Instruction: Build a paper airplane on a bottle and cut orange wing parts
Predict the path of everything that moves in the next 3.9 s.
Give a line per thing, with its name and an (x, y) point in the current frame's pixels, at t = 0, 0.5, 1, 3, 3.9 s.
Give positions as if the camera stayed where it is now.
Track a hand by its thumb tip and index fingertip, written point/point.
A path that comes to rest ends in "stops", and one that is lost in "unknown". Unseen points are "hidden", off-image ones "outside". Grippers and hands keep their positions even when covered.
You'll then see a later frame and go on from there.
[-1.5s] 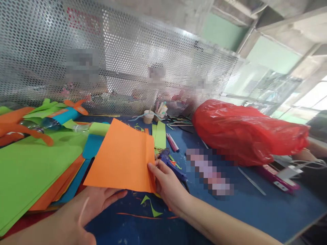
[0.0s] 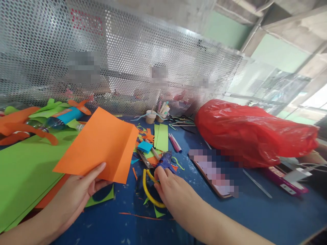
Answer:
orange paper sheet: (100, 146) (96, 141) (92, 135) (113, 126) (108, 133)
scissors with yellow and red handles: (150, 174) (151, 178) hidden (167, 162) (154, 181)
left hand: (109, 159)/(106, 150) (105, 157)/(102, 144) (105, 151)/(104, 136) (116, 145)/(114, 132) (118, 153)/(114, 141)
right hand: (159, 183)/(155, 181) (161, 193)/(161, 185) unknown

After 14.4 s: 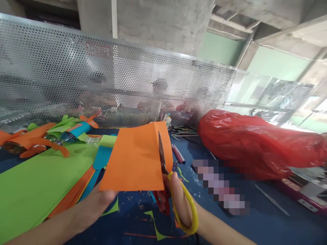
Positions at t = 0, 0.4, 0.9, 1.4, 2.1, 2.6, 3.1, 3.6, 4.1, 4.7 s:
orange paper sheet: (135, 159) (133, 162) (130, 173) (131, 175) (131, 177) (131, 177) (131, 178) (131, 176) (133, 180) (134, 186)
left hand: (115, 185)/(139, 164) (93, 145)/(126, 149) (126, 154)/(126, 149) (127, 156)/(129, 152) (128, 156)/(130, 151) (127, 156)/(130, 151) (127, 157)/(129, 151) (126, 157)/(129, 150) (128, 160)/(132, 154) (131, 164)/(135, 161)
right hand: (170, 169)/(161, 198) (170, 171)/(163, 201) (161, 179)/(161, 204) (162, 179)/(160, 201) (165, 177)/(164, 210) (164, 176)/(157, 208) unknown

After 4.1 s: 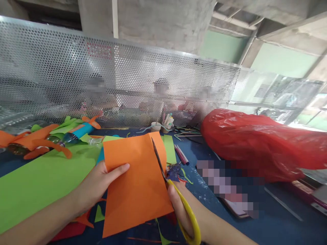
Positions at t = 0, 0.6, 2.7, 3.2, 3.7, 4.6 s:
orange paper sheet: (136, 183) (140, 191) (135, 200) (107, 217) (96, 209) (80, 197)
orange paper strip: hidden hidden hidden (143, 185) (143, 185) (135, 187)
scissors with yellow and red handles: (168, 183) (172, 182) (164, 187) (155, 198) (155, 200) (170, 183)
left hand: (131, 162)/(134, 156) (134, 167)/(138, 162) (131, 178)/(135, 173) (111, 190)/(112, 191) unknown
right hand: (169, 182)/(151, 194) (170, 178)/(158, 195) (159, 177)/(157, 202) (152, 180)/(156, 217) (148, 201)/(160, 227) (171, 187)/(177, 188)

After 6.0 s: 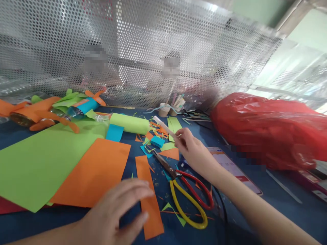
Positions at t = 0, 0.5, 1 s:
beige pen: (166, 128) (152, 182) (162, 200)
left hand: (142, 210)/(153, 192) (140, 193)/(145, 190) (149, 202)/(147, 210)
right hand: (175, 140)/(172, 138) (154, 174)/(155, 176) (145, 201)/(153, 198)

